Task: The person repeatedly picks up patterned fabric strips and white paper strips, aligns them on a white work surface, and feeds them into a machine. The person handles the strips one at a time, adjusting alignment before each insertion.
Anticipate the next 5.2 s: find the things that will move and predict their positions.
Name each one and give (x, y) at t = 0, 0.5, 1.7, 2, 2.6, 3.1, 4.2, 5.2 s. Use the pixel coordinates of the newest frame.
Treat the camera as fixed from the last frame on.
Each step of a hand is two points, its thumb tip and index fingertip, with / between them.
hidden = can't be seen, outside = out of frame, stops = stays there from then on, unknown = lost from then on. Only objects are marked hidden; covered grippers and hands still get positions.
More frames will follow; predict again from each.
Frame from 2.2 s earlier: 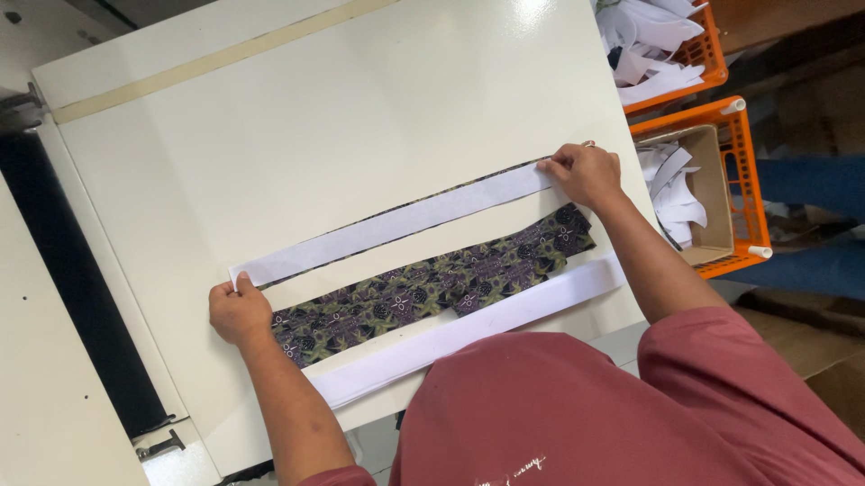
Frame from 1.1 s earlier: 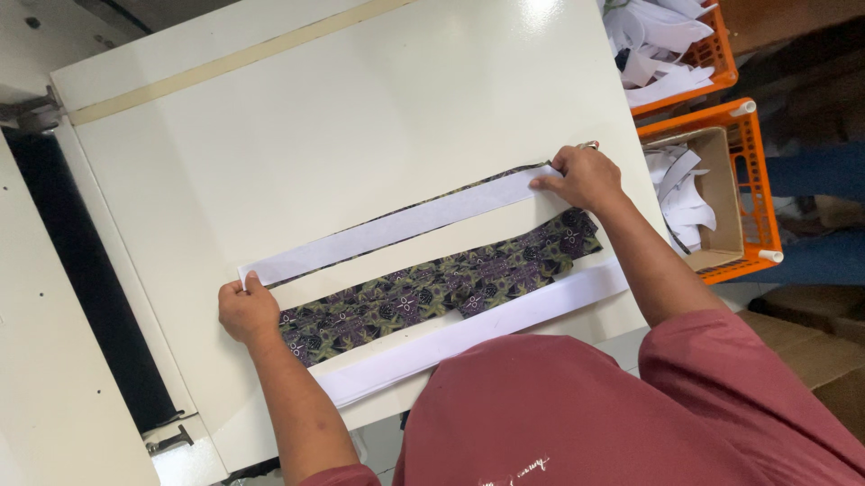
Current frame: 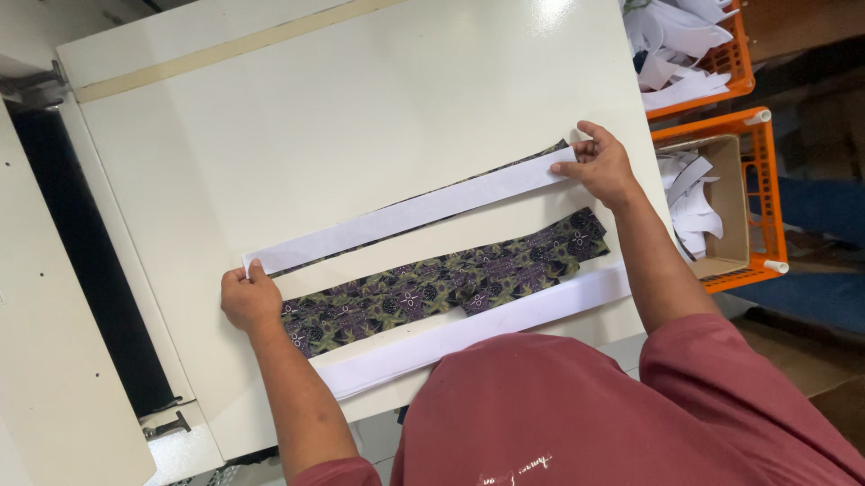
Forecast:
white paper strip: (409, 213) (412, 214) (433, 212) (427, 216) (418, 218) (377, 221) (239, 231) (190, 216)
patterned fabric strip: (409, 205) (412, 214) (434, 214) (427, 219) (418, 222) (378, 224) (239, 231) (191, 219)
left hand: (255, 263)/(249, 276) (256, 265)/(252, 277) (263, 266)/(255, 274) (277, 263)/(261, 264) (348, 242)/(279, 250) (331, 236)/(255, 249) (228, 251)/(161, 267) (351, 282)/(289, 262)
right hand: (556, 168)/(578, 129) (558, 167)/(572, 178) (564, 173)/(583, 176) (557, 182)/(575, 156) (530, 216)/(555, 171) (604, 179)/(628, 151) (655, 169)/(678, 158) (833, 106)/(828, 109)

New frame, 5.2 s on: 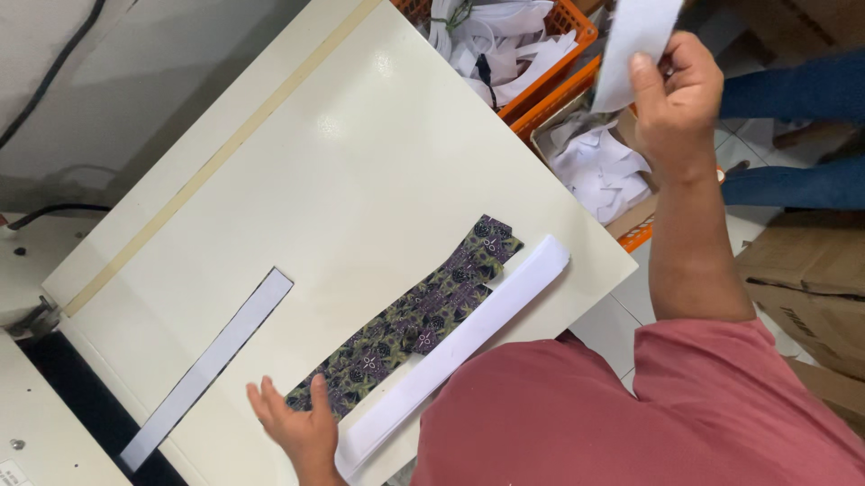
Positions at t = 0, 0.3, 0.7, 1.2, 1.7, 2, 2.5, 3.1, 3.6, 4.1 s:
white paper strip: (638, 38) (444, 211) (388, 356) (386, 351) (378, 345) (378, 338) (404, 330) (411, 330) stops
patterned fabric strip: (604, 47) (425, 276) (372, 317) (355, 325) (356, 337) (350, 338) (365, 323) stops
left hand: (319, 377)/(264, 379) (359, 388)/(340, 352) (368, 408)/(377, 400) (366, 410)/(374, 404) (369, 402)/(370, 389) (375, 402)/(375, 391) (402, 389)/(402, 380) (405, 389)/(405, 380) (402, 397)/(401, 394) (393, 385)/(404, 392)
right hand: (638, 64)/(638, 66) (429, 373)/(401, 357) (390, 340)/(373, 342) (390, 331)/(375, 334) (382, 398)/(362, 397) (387, 393)/(375, 387) (420, 385)/(404, 376) (418, 380)/(410, 374) (415, 375)/(406, 370) (406, 368)/(409, 366)

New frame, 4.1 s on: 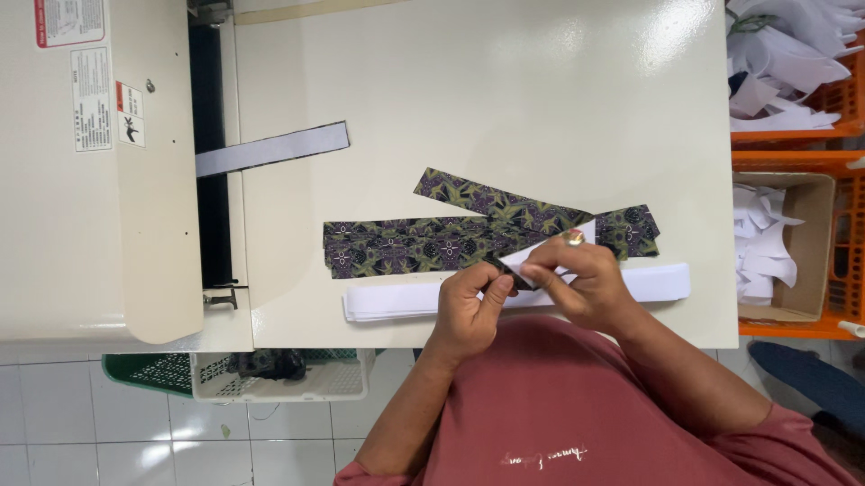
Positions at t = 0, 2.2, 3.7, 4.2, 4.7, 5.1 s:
white paper strip: (565, 240) (744, 203) (664, 233) (651, 235) (559, 201) (439, 201)
patterned fabric strip: (524, 213) (267, 325) (530, 173) (531, 164) (539, 153) (524, 160)
left hand: (507, 277)/(504, 289) (18, 431)/(63, 401) (377, 222)/(372, 220) (376, 186)/(360, 187) (370, 198)/(367, 192) (362, 198)/(365, 194)
right hand: (528, 271)/(530, 271) (825, 174)/(829, 164) (695, 120)/(697, 119) (762, 129)/(765, 130) (474, 178)/(478, 181) (387, 194)/(388, 183)

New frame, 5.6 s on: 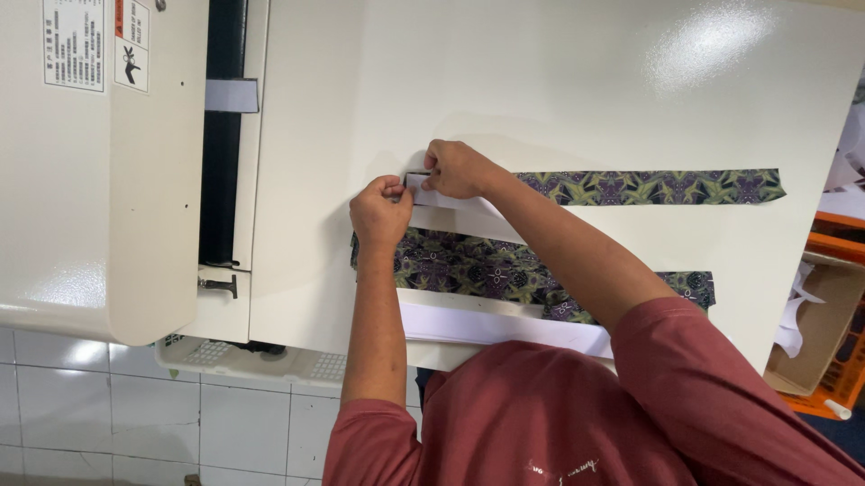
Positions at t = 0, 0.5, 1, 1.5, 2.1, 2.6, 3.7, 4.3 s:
white paper strip: (476, 208) (487, 211) (634, 203) (640, 190) (647, 192) (616, 178) (419, 134) (398, 161)
patterned fabric strip: (592, 188) (607, 190) (628, 181) (644, 177) (649, 192) (616, 178) (423, 134) (401, 165)
left hand: (409, 188)/(398, 181) (412, 186)/(403, 186) (415, 189)/(404, 188) (412, 188)/(405, 189) (413, 185)/(406, 187) (495, 201)/(458, 175) (335, 128)/(269, 125) (391, 156)/(328, 140)
right hand: (425, 187)/(435, 169) (434, 195)/(444, 169) (719, 211)/(723, 206) (759, 184)/(775, 181) (768, 188)/(787, 192) (688, 209)/(708, 192) (730, 216)/(749, 208) (739, 216)/(751, 209)

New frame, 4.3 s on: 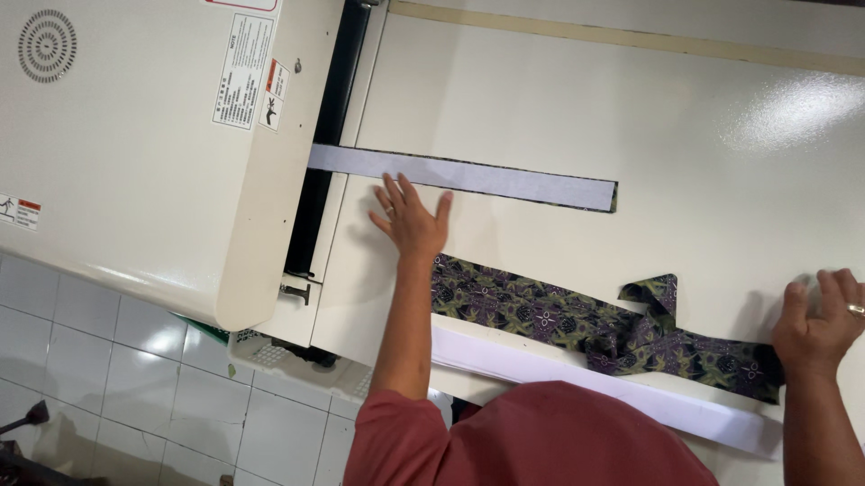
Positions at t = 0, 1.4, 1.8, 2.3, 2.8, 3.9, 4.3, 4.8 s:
patterned fabric strip: hidden hidden hidden hidden (559, 355) (591, 345) (583, 343) (666, 407)
patterned fabric strip: (646, 321) (621, 339) (631, 363) (617, 355) stops
left hand: (448, 195)/(398, 177) (476, 312)/(456, 304) (519, 327)/(509, 310) (583, 375)/(568, 308) (483, 312)/(472, 304) (475, 302)/(465, 304) (491, 313)/(480, 303) (609, 402)/(607, 381)
right hand: (795, 294)/(810, 288) (634, 323)/(676, 284) (710, 324)/(708, 317) (742, 345)/(735, 326) (649, 380)/(655, 375) (764, 349)/(744, 361) (740, 358)/(735, 355) outside/(826, 468)

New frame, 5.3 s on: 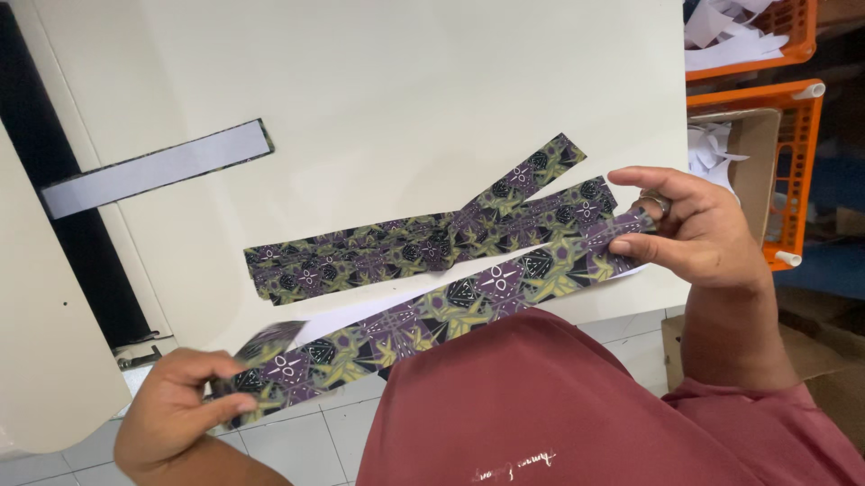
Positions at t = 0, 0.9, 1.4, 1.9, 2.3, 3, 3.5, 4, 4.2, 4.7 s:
patterned fabric strip: (426, 319) (397, 128) (390, 115) stops
patterned fabric strip: (457, 224) (457, 224) (435, 225) (425, 234) (424, 237) hidden hidden hidden hidden hidden
white paper strip: hidden hidden hidden hidden (464, 281) (458, 241) (428, 120) (427, 123) stops
left hand: (254, 403)/(249, 393) (231, 186)/(195, 181) (328, 282)/(294, 273) (309, 276)/(286, 268) (418, 308)/(402, 284) (259, 306)/(251, 297) (223, 172)/(215, 181) (227, 180)/(224, 182) (233, 178)/(226, 187) (236, 181)/(228, 191)
right hand: (623, 246)/(613, 181) (566, 81)/(594, 49) (564, 147)/(580, 142) (583, 195)/(600, 179) (522, 269)/(525, 257) (621, 200)/(633, 194) (592, 63)/(595, 70) (584, 72)/(597, 75) (578, 75)/(596, 78) (581, 75)/(591, 67)

